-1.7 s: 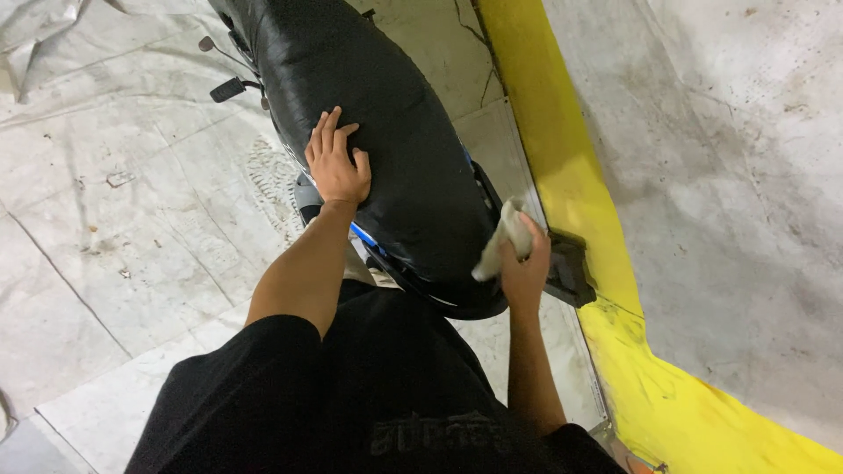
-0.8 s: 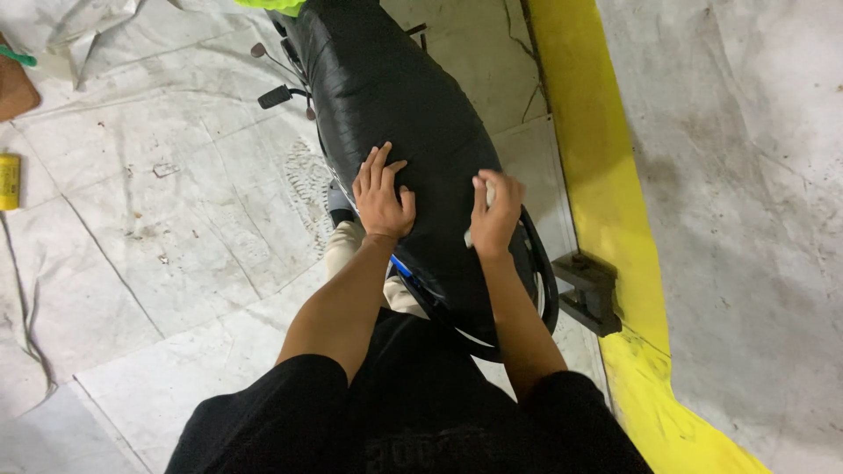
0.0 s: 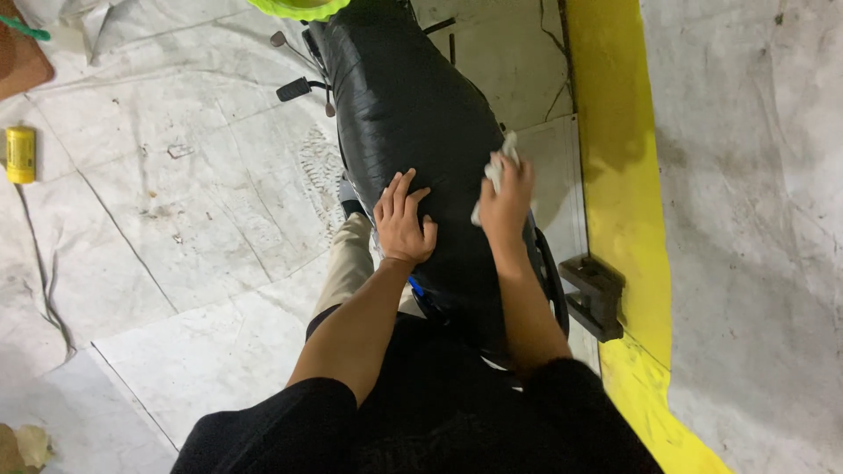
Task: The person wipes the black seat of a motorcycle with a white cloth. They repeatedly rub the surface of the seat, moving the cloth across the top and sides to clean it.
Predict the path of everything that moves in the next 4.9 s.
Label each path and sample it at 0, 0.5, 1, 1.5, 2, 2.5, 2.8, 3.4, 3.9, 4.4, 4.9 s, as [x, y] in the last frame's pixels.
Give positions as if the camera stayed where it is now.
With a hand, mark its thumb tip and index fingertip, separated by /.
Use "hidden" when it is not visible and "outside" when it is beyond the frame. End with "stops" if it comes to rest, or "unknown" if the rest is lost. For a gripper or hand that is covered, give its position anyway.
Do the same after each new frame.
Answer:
white cloth: [497, 169] [371, 105] [460, 76] [507, 147] [514, 259] [503, 317] [488, 304] [506, 293] [526, 276] [536, 224] [547, 228]
left hand: [427, 219]/[426, 190] [431, 222]/[425, 191] [426, 220]/[422, 189] [420, 221]/[418, 191] [400, 206]/[400, 181] [443, 260]/[423, 222] [485, 316]/[488, 283] [494, 303]/[486, 283] [450, 189]/[424, 150] [442, 173]/[432, 128] [442, 175]/[437, 128]
right hand: [488, 177]/[497, 155] [369, 104]/[356, 77] [460, 70]/[460, 59] [505, 150]/[505, 136] [507, 274]/[516, 253] [506, 323]/[508, 305] [514, 318]/[498, 297] [521, 332]/[536, 300] [522, 290]/[543, 276] [535, 223]/[544, 212] [529, 241]/[563, 221]

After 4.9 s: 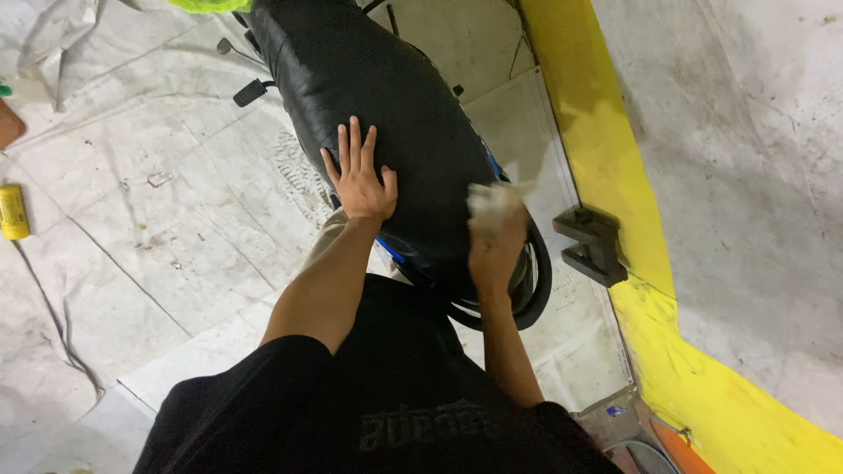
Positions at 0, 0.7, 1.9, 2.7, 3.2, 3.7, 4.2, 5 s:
white cloth: [491, 203] [459, 113] [367, 46] [490, 174] [408, 82] [408, 195] [342, 207] [310, 177]
left hand: [386, 169]/[371, 124] [387, 171]/[373, 125] [389, 168]/[373, 122] [377, 161]/[362, 116] [373, 164]/[361, 122] [358, 152]/[342, 116] [341, 204]/[356, 180] [320, 189]/[316, 178]
right hand: [475, 219]/[505, 193] [465, 119]/[473, 103] [369, 65]/[367, 45] [493, 174]/[497, 164] [404, 106]/[397, 86] [415, 205]/[413, 186] [353, 261]/[350, 224] [411, 204]/[422, 167]

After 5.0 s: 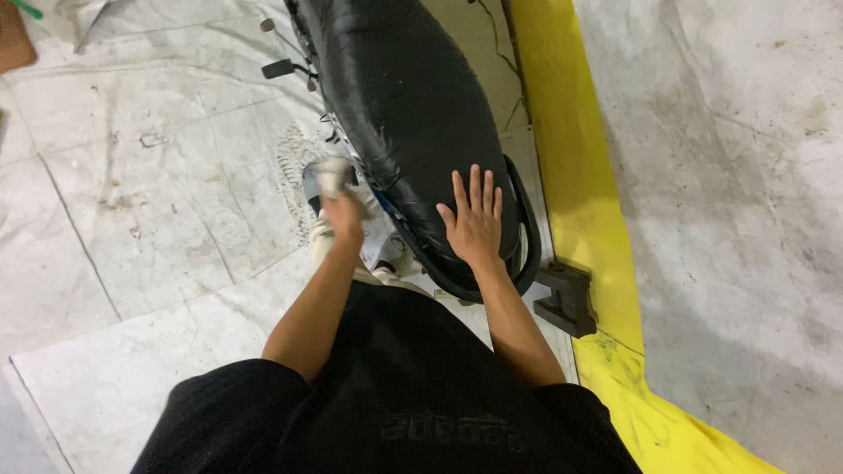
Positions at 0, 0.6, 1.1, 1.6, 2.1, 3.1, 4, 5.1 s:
white cloth: [335, 178] [410, 149] [434, 115] [361, 127] [375, 169] [496, 160] [423, 116] [439, 213]
left hand: [342, 190]/[339, 181] [404, 172]/[426, 146] [444, 139]/[473, 119] [346, 152]/[361, 106] [371, 188]/[366, 163] [392, 101]/[377, 71] [389, 103]/[396, 74] [427, 176]/[418, 142]
right hand: [440, 206]/[456, 173] [440, 195]/[459, 161] [445, 184]/[462, 156] [444, 189]/[462, 157] [439, 198]/[453, 168] [496, 173]/[504, 155] [426, 125]/[437, 108] [448, 225]/[446, 207]

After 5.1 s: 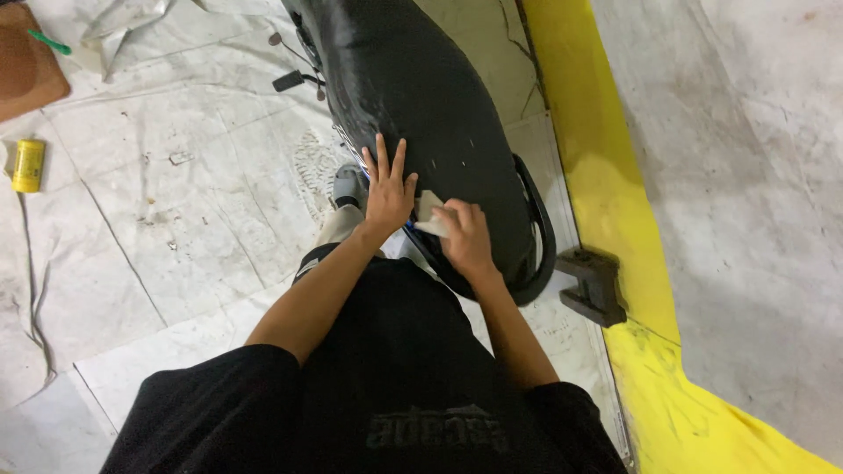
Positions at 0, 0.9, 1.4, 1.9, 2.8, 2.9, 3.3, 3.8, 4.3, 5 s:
white cloth: [429, 213] [509, 155] [391, 217] [472, 178] [445, 248] [428, 273] [514, 209] [514, 193] [408, 203] [341, 119]
left hand: [417, 176]/[404, 143] [382, 200]/[383, 189] [375, 201]/[376, 193] [392, 206]/[384, 191] [406, 215]/[397, 196] [407, 216]/[397, 198] [406, 215]/[398, 198] [409, 218]/[395, 196] [401, 218]/[397, 209] [326, 152]/[330, 142]
right hand: [440, 224]/[436, 207] [502, 166]/[513, 160] [404, 224]/[395, 211] [484, 191]/[474, 172] [463, 262]/[451, 249] [451, 278]/[435, 271] [522, 233]/[518, 211] [513, 206]/[524, 198] [430, 204]/[408, 184] [350, 145]/[340, 125]

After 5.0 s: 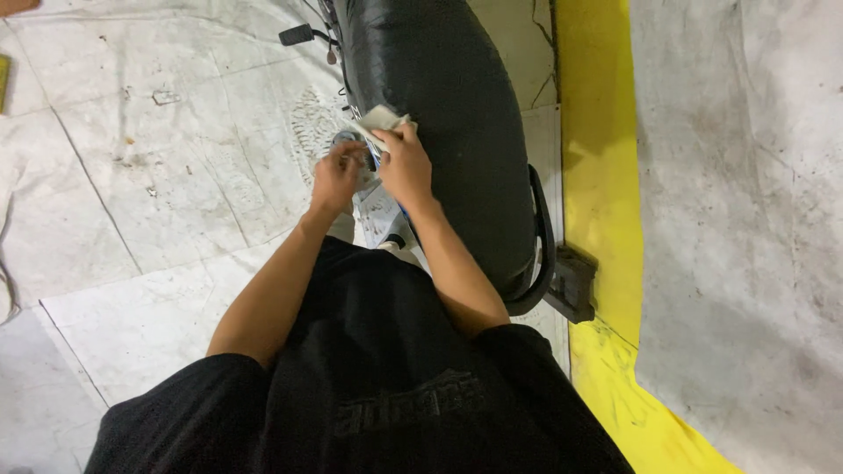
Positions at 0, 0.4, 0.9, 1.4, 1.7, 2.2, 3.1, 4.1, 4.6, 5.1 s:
white cloth: [379, 126] [519, 85] [342, 140] [372, 78] [328, 94] [470, 45] [511, 108] [469, 173] [473, 172] [436, 143]
left hand: [358, 156]/[363, 146] [330, 117]/[341, 109] [313, 96]/[324, 89] [307, 107]/[314, 98] [298, 100]/[305, 94] [304, 90]/[315, 83] [325, 97]/[336, 91] [464, 202]/[475, 180] [468, 191]/[472, 169] [435, 159]/[433, 137]
right hand: [385, 154]/[377, 132] [523, 84]/[525, 74] [358, 125]/[346, 105] [353, 91]/[359, 86] [343, 99]/[328, 93] [485, 40]/[494, 41] [512, 117]/[521, 100] [565, 280]/[564, 261] [589, 299]/[594, 282] [583, 277]/[594, 253]

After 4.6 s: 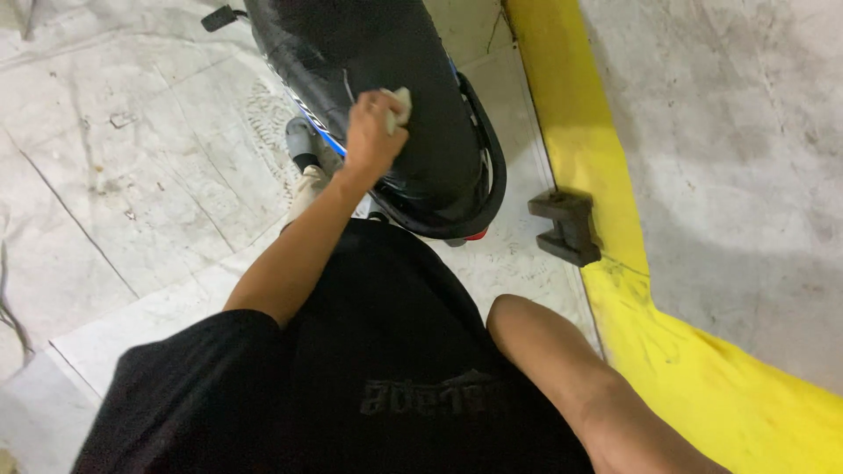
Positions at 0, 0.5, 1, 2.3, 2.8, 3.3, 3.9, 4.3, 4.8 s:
white cloth: [395, 108] [347, 84] [414, 142] outside outside [259, 96] [278, 42] [309, 102] [386, 200]
left hand: [396, 130]/[393, 105] [354, 103]/[342, 78] [401, 104]/[414, 110] [338, 24]/outside [347, 29]/outside [341, 39]/outside [322, 81]/[322, 55] [346, 178]/[347, 170] [394, 252]/[405, 242]
right hand: [504, 198]/[506, 179] [460, 162]/[466, 131] [397, 161]/[418, 121] outside outside [256, 109]/[253, 116] [282, 67]/[266, 64] [301, 127]/[295, 126] [398, 212]/[384, 203]

